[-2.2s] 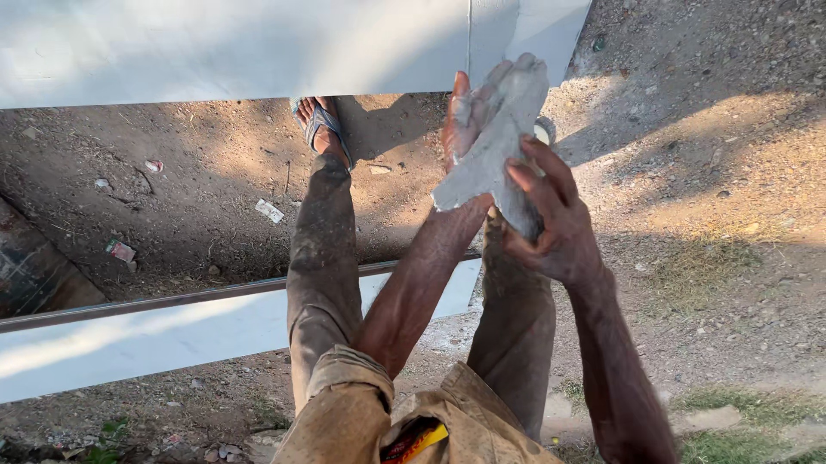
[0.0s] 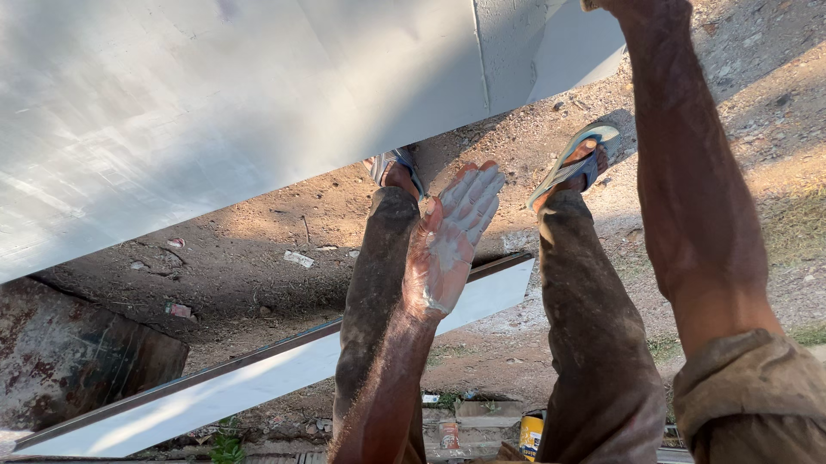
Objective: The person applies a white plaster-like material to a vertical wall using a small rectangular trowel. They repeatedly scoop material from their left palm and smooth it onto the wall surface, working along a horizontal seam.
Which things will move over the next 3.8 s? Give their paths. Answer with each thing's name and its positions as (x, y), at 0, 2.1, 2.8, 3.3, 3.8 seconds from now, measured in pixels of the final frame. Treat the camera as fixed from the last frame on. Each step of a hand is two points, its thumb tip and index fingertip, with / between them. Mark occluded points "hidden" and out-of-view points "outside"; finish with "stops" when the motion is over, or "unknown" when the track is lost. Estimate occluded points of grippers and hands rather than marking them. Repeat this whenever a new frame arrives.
plaster-covered trowel: hidden hidden hidden (494, 125) (674, 237)
left hand: (430, 202)/(473, 167) (387, 165)/(435, 134) (373, 172)/(429, 132) (344, 179)/(394, 143) (487, 171)/(556, 156)

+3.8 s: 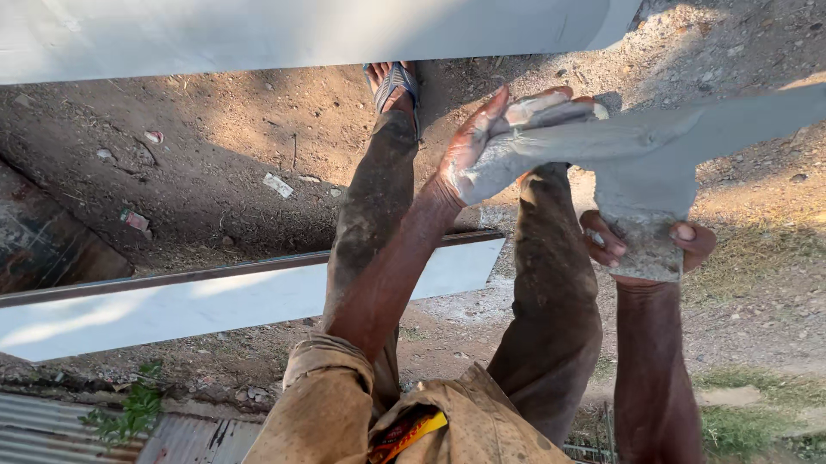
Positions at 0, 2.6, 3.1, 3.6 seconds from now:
plaster-covered trowel: (645, 174) (536, 17) outside outside
left hand: (493, 89)/(556, 96) (337, 89)/(386, 62) (344, 71)/(398, 50) (372, 57)/(409, 37)
right hand: (678, 229)/(635, 184) (525, 80)/outside unknown

